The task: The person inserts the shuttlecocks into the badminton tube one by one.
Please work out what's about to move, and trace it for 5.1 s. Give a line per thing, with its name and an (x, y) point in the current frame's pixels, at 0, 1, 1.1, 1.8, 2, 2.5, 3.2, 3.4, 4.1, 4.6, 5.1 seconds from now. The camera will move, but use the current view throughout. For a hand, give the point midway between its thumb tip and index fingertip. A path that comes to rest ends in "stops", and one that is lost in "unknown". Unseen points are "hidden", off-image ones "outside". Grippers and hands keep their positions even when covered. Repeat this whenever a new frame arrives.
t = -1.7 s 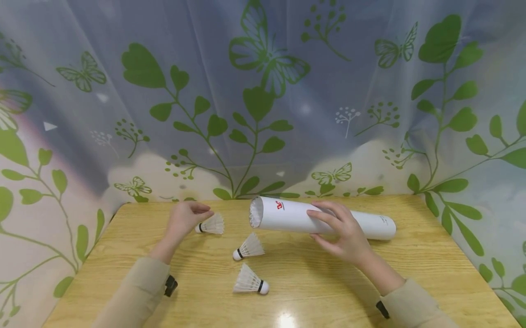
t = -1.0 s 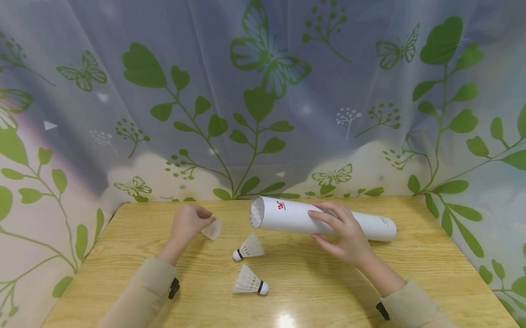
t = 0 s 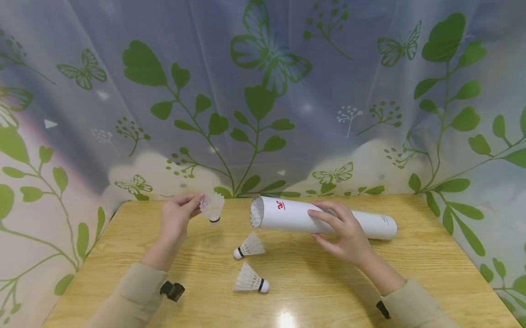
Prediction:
white feather shuttlecock: (212, 207) (240, 196) (242, 197) (251, 210) (251, 211) (253, 211) (253, 211) (253, 212) hidden hidden hidden
left hand: (207, 193) (228, 185) (231, 186) (244, 202) (244, 204) (249, 209) (251, 208) (251, 209) (237, 226) (238, 262) (241, 276)

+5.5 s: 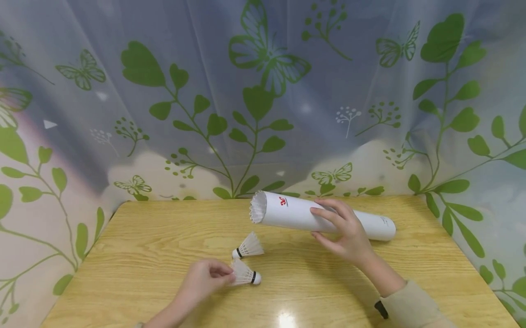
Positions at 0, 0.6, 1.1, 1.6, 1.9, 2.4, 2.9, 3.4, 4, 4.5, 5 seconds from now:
white feather shuttlecock: (243, 274) (227, 231) (235, 207) (251, 208) (253, 208) (254, 208) (256, 210) hidden hidden hidden hidden
left hand: (236, 271) (216, 230) (224, 208) (245, 208) (249, 207) (255, 207) (261, 209) (262, 211) (246, 207) (243, 219) (251, 227)

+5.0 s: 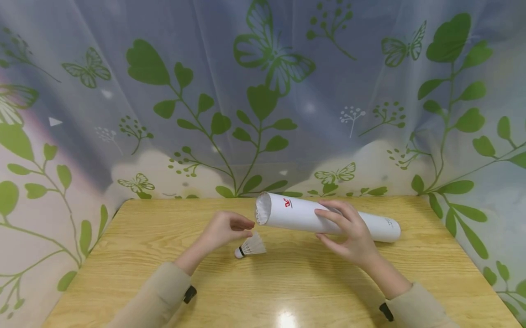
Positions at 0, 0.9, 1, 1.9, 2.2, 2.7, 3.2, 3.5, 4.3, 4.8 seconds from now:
white feather shuttlecock: (251, 247) (247, 250) (245, 251) (227, 222) (225, 204) (236, 194) (254, 203) (257, 204) (258, 209) (259, 209)
left hand: (253, 226) (252, 234) (250, 234) (219, 211) (216, 197) (225, 188) (247, 197) (256, 202) (263, 207) (263, 209)

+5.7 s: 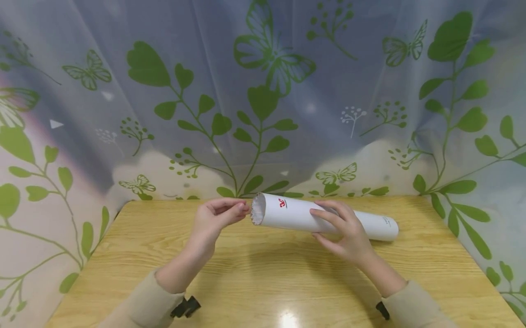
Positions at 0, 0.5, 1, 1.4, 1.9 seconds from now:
white badminton tube: (325, 218) (321, 221) (318, 224) (316, 227) (314, 232)
left hand: (246, 203) (221, 203) (208, 211) (208, 220) (211, 227)
right hand: (309, 218) (303, 221) (297, 225) (291, 228) (285, 232)

